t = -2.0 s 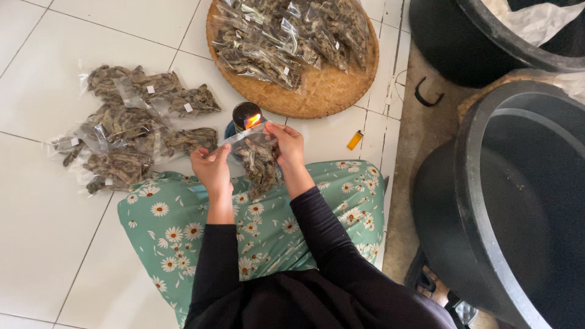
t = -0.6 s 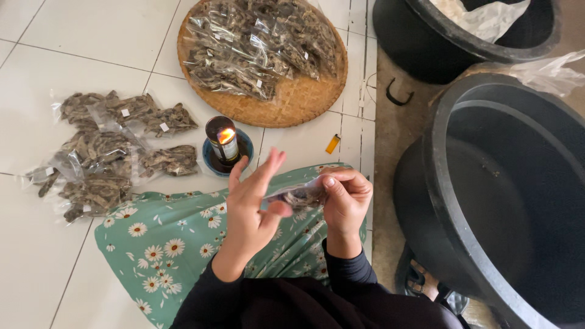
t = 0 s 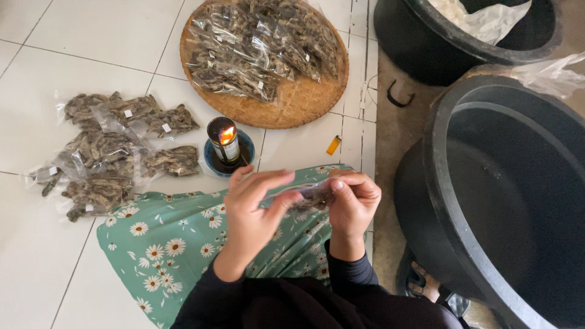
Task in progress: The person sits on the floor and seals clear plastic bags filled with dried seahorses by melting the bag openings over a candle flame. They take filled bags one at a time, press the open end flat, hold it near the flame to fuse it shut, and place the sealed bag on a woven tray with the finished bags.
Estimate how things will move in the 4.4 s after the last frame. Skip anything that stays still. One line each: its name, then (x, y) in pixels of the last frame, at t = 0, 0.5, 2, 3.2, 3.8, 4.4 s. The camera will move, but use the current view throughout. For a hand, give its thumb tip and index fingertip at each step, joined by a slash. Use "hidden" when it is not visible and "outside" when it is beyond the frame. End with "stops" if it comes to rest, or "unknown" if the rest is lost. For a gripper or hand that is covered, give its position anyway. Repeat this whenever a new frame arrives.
clear plastic bag of dried seahorses: (309, 196) (303, 193) (115, 198) (47, 117) stops
clear plastic bag of dried seahorses: hidden hidden hidden (285, 86) (282, 186) (274, 223)
left hand: (300, 193)/(290, 177) (258, 189)/(253, 181) (60, 230)/(71, 241) (142, 140)/(120, 148) (292, 201)/(274, 170) (283, 236)/(268, 209)
right hand: (336, 182)/(339, 180) (340, 177)/(341, 176) (286, 123)/(284, 118) (294, 83)/(289, 81) (307, 173)/(301, 169) (259, 154)/(260, 150)

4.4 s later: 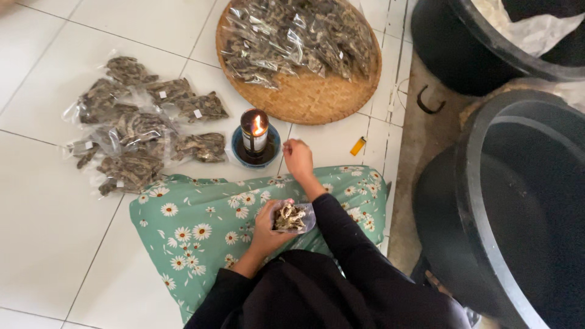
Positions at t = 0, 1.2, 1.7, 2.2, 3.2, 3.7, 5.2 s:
clear plastic bag of dried seahorses: (292, 218) (295, 189) (292, 180) (293, 184) (295, 188) (297, 190) (304, 210)
thin wooden stick: (277, 151) (288, 125) (288, 125) (305, 124) (287, 130) (283, 129) (277, 147)
left hand: (300, 231)/(288, 203) (293, 203)/(293, 169) (297, 197)/(293, 165) (297, 203)/(294, 170) (300, 205)/(297, 173) (301, 207)/(298, 175) (296, 224)/(305, 192)
right hand: (282, 147)/(283, 143) (310, 126)/(309, 122) (313, 123)/(312, 119) (320, 124)/(319, 119) (315, 126)/(314, 123) (309, 126)/(309, 123) (274, 148)/(277, 150)

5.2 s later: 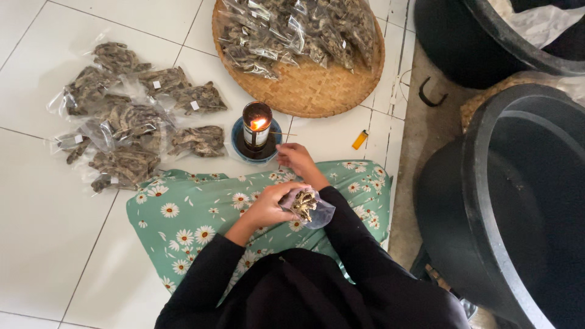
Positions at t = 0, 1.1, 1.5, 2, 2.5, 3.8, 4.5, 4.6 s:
clear plastic bag of dried seahorses: (306, 206) (301, 202) (298, 200) stops
thin wooden stick: (277, 140) (293, 128) (300, 122) (302, 115) stops
left hand: (298, 220)/(307, 187) (292, 214)/(300, 183) stops
right hand: (274, 141)/(276, 143) (295, 125)/(299, 121) (318, 112)/(313, 112) (335, 111)/(326, 113) (335, 111)/(327, 114) (332, 110)/(324, 113) (335, 110)/(328, 112) (336, 111)/(330, 112)

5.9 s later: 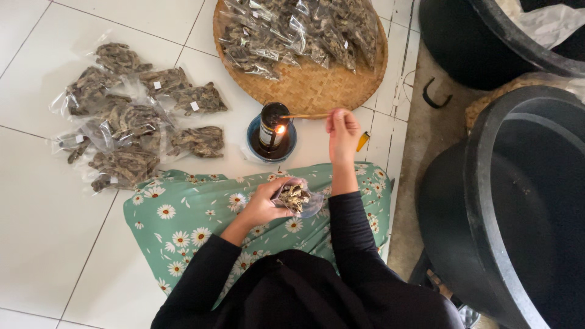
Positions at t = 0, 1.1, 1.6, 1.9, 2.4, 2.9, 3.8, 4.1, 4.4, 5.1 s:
clear plastic bag of dried seahorses: (296, 198) (299, 192) (310, 197) (295, 194) (297, 196) (288, 199) (296, 193) (298, 190) (308, 186) (319, 186)
thin wooden stick: (304, 116) (289, 148) stops
left hand: (295, 215)/(298, 182) (308, 211)/(300, 176) (304, 192)/(301, 189) (287, 177)/(290, 171) (290, 184)/(287, 178) (287, 187)/(278, 179) (283, 173)/(283, 177) (287, 180)/(274, 163) (310, 207)/(301, 177) (316, 204)/(305, 176)
right hand: (341, 110)/(333, 113) (313, 183)/(315, 182) (320, 188)/(320, 187) (305, 181)/(305, 178) (298, 182)/(296, 182) (292, 184)/(292, 183) (314, 170)/(311, 163) (317, 167)/(319, 164) (343, 167)/(341, 152) (317, 207)/(315, 187)

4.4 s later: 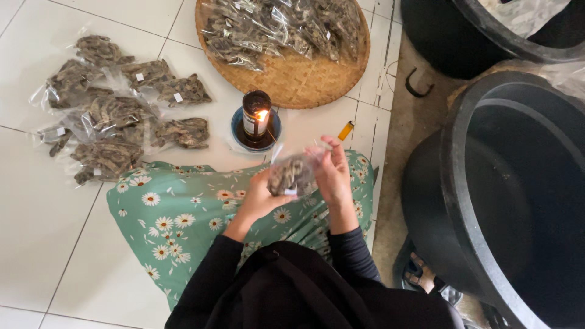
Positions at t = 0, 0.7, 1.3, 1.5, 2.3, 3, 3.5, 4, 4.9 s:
clear plastic bag of dried seahorses: (293, 175) (304, 174) (295, 180) (290, 183) (281, 181) (282, 186) (289, 184) (311, 165) (290, 194)
left hand: (296, 196)/(287, 167) (300, 190)/(289, 164) (289, 178)/(286, 168) (279, 170)/(281, 165) (261, 169)/(258, 157) (267, 184)/(267, 172) (280, 184)/(279, 171) (298, 159)/(299, 157) (289, 192)/(288, 191)
right hand: (326, 154)/(325, 140) (302, 194)/(300, 175) (304, 171)/(300, 164) (304, 172)/(299, 164) (308, 165)/(304, 161) (300, 179)/(298, 164) (303, 172)/(296, 167) (326, 154)/(317, 151) (308, 192)/(297, 181)

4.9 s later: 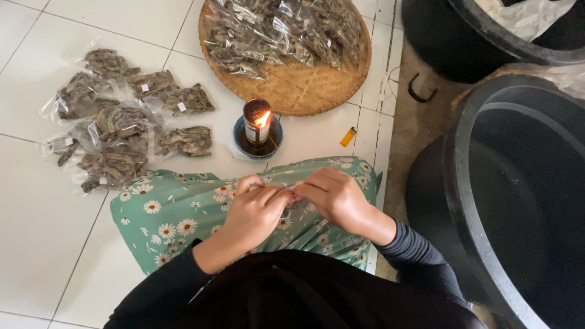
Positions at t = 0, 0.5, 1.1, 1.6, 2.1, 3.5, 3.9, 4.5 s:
clear plastic bag of dried seahorses: (290, 201) (284, 200) (264, 184) (258, 177) (259, 175) (262, 173) stops
left hand: (290, 199)/(288, 198) (275, 180)/(273, 177) (254, 153)/(251, 154) (251, 144)/(248, 147) (251, 143)/(248, 145) (257, 139)/(252, 146) stops
right hand: (308, 198)/(296, 188) (296, 165)/(290, 170) (271, 146)/(268, 145) (269, 141)/(264, 140) (270, 141)/(267, 140) (274, 137)/(271, 137) stops

